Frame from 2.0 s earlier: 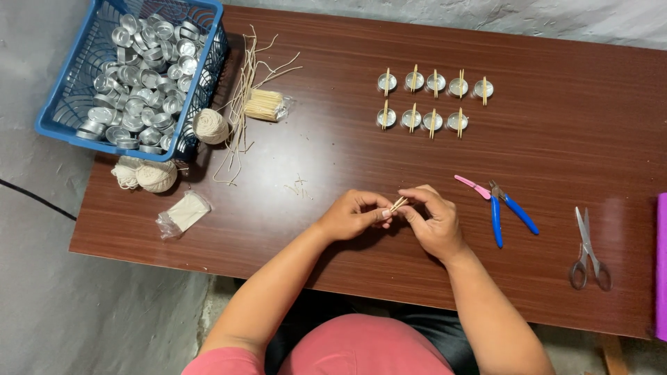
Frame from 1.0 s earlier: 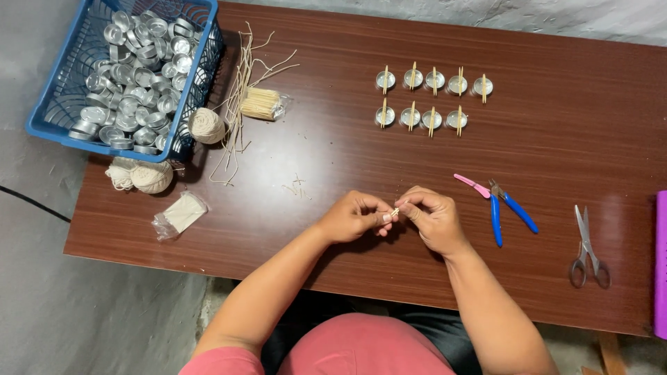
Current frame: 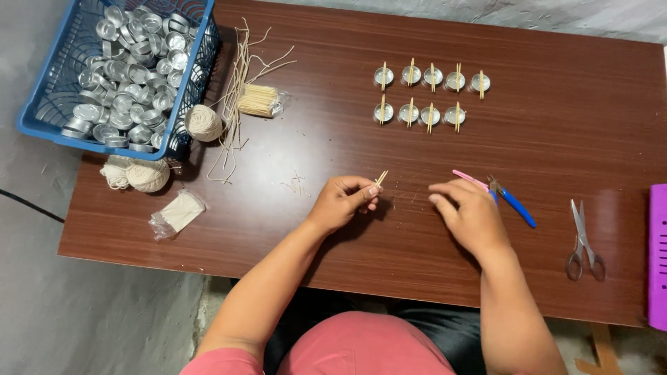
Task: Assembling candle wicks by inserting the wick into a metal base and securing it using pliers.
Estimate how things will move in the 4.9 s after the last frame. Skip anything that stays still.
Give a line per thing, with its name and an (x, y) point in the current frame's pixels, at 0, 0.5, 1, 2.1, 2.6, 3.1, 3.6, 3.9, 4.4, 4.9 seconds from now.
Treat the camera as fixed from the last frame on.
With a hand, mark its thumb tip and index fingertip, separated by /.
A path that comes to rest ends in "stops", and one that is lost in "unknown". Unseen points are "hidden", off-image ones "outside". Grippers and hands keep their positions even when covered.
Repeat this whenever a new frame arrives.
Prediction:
pair of wooden toothpicks clamping a short wick: (379, 181) (380, 181) (383, 183) (382, 183) (382, 183) (400, 212) (402, 209) (401, 204) stops
left hand: (377, 189)/(381, 189) (378, 189)/(380, 189) (380, 191)/(384, 192) (378, 192)/(382, 197) (379, 192)/(382, 197) (396, 221)/(399, 220) (397, 216)/(399, 216) (395, 209)/(397, 195) (393, 202)/(398, 193) (391, 202)/(397, 194)
right hand: (433, 197)/(430, 188) (425, 216)/(427, 216) (431, 235)/(429, 223) (405, 294)/(411, 269) (411, 299)/(409, 300) (427, 217)/(422, 214) (405, 205)/(399, 207) (403, 201)/(399, 203) (401, 202)/(398, 202) (406, 201)/(407, 201)

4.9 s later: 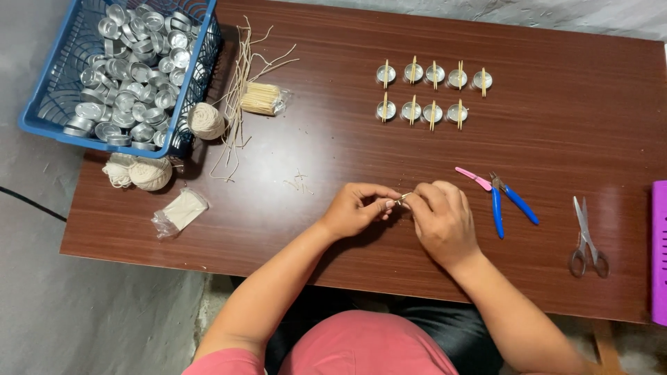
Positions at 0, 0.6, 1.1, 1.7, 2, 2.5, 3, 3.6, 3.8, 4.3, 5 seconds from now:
pair of wooden toothpicks clamping a short wick: (401, 199) (406, 212) (411, 210) (402, 201) (404, 199) (402, 194) (403, 197) (403, 198) (401, 194) (395, 182) (395, 185)
left hand: (394, 200)/(399, 192) (394, 216)/(404, 214) (397, 211)/(405, 209) (394, 204)/(399, 195) (394, 203)/(401, 198) (381, 202)/(397, 198) (391, 201)/(400, 197) (396, 202)/(400, 197) (395, 199)/(399, 187) (389, 189)/(388, 179) (391, 196)/(388, 182)
right hand: (409, 199)/(410, 199) (406, 209)/(410, 215) (410, 202)/(408, 209) (402, 202)/(399, 201) (402, 201)/(400, 207) (402, 204)/(400, 202) (402, 201)/(400, 198) (403, 200)/(400, 199) (402, 197)/(398, 195) (406, 199)/(403, 193) (411, 191)/(407, 183)

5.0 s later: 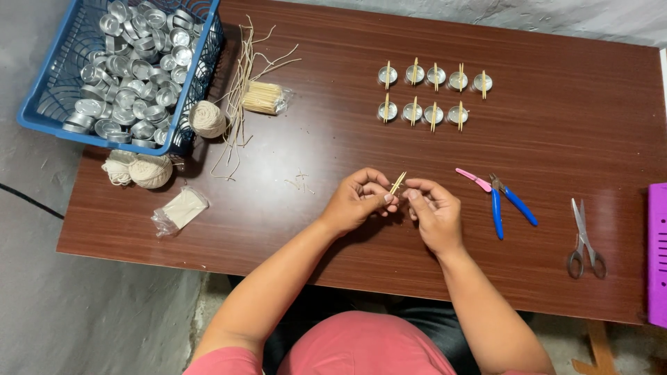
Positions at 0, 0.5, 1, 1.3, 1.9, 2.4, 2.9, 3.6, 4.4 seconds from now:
pair of wooden toothpicks clamping a short wick: (396, 185) (401, 190) (400, 192) (400, 197) (399, 204) (399, 197) (401, 196) (400, 206) (399, 204)
left hand: (392, 197)/(389, 182) (394, 201)/(400, 184) (393, 201)/(400, 184) (392, 206)/(401, 191) (393, 209)/(403, 193) (394, 205)/(395, 190) (393, 205)/(391, 194) (390, 211)/(381, 199) (390, 210)/(382, 198)
right hand: (412, 191)/(408, 184) (408, 190)/(405, 188) (408, 191)/(403, 191) (407, 196)/(405, 196) (405, 198)/(407, 195) (406, 200)/(401, 196) (403, 200)/(400, 195) (399, 205)/(395, 204) (396, 206)/(392, 202)

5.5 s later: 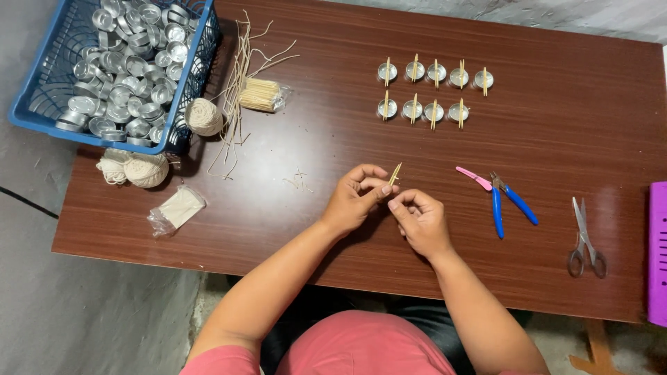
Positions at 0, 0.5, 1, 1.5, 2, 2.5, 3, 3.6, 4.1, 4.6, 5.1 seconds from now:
pair of wooden toothpicks clamping a short wick: (394, 178) (397, 187) (393, 189) stops
left hand: (391, 186)/(385, 174) (397, 187)/(400, 179) (389, 179)/(394, 169) (393, 182)/(400, 179) (394, 181)/(400, 179) (393, 185)/(398, 184) (393, 184)/(397, 181) (390, 182)/(399, 180) (388, 187)/(391, 183) stops
right hand: (394, 203)/(394, 205) (394, 200)/(388, 205) (392, 207)/(388, 215) (393, 213)/(390, 222) (391, 202)/(394, 196) (394, 201)/(391, 202) (393, 202)/(390, 204) stops

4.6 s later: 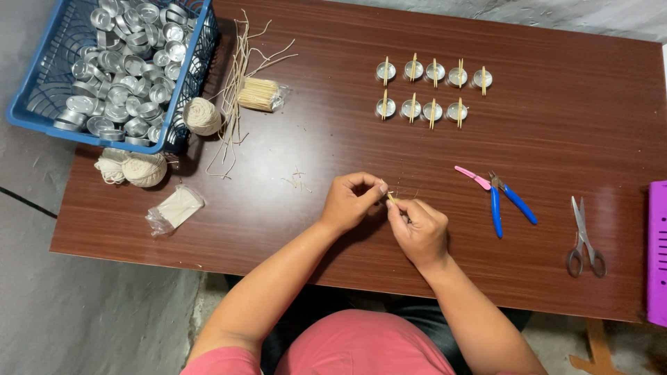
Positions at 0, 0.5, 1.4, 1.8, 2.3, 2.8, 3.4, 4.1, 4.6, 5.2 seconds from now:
pair of wooden toothpicks clamping a short wick: (391, 195) (390, 194) (392, 189) (395, 188) (389, 190) (388, 188) (393, 188) (404, 179) (383, 177) (379, 176)
small aluminum tealight cup: hidden hidden hidden hidden hidden hidden (85, 40) (373, 176) stops
left hand: (386, 188)/(387, 187) (384, 189)/(387, 186) (382, 187)/(383, 174) (277, 106)/(270, 138) (107, 72)/(110, 70) (106, 91)/(109, 90) (72, 40)/(79, 43) (374, 191)/(370, 184) (374, 196)/(375, 143) (374, 192)/(370, 142)
right hand: (392, 202)/(391, 205) (391, 201)/(390, 207) (396, 199)/(395, 205) (401, 197)/(399, 204) (395, 196)/(397, 203) (395, 195)/(396, 202) (398, 197)/(399, 204) (406, 191)/(408, 195) (389, 189)/(391, 191) (385, 189)/(391, 192)

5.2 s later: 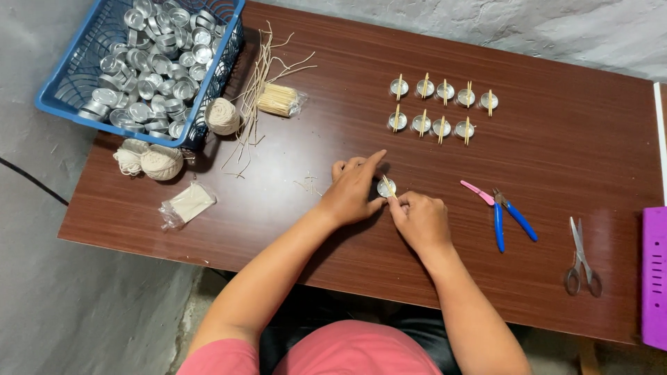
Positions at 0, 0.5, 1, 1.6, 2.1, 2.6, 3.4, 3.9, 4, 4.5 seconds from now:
pair of wooden toothpicks clamping a short wick: (389, 187) (384, 190) (384, 189) (384, 190) (432, 167) (495, 139) (488, 137) stops
small aluminum tealight cup: (386, 189) (381, 190) (381, 190) (381, 189) (430, 168) (491, 138) (485, 135) stops
small aluminum tealight cup: hidden hidden hidden (317, 165) (321, 168) (322, 169) hidden hidden hidden (198, 115)
left hand: (382, 203)/(382, 155) (376, 205)/(374, 154) (375, 203)/(373, 156) (350, 192)/(359, 161) (353, 196)/(362, 164) (355, 196)/(363, 163) (296, 150)/(295, 132) (303, 181)/(302, 180) (302, 179)/(299, 180) (211, 107)/(211, 100)
right hand: (393, 201)/(399, 205) (389, 205)/(394, 206) (387, 205)/(392, 207) (375, 201)/(394, 178) (424, 174)/(438, 165) (483, 143)/(499, 139) (448, 215)/(449, 206) (439, 225)/(439, 223) stops

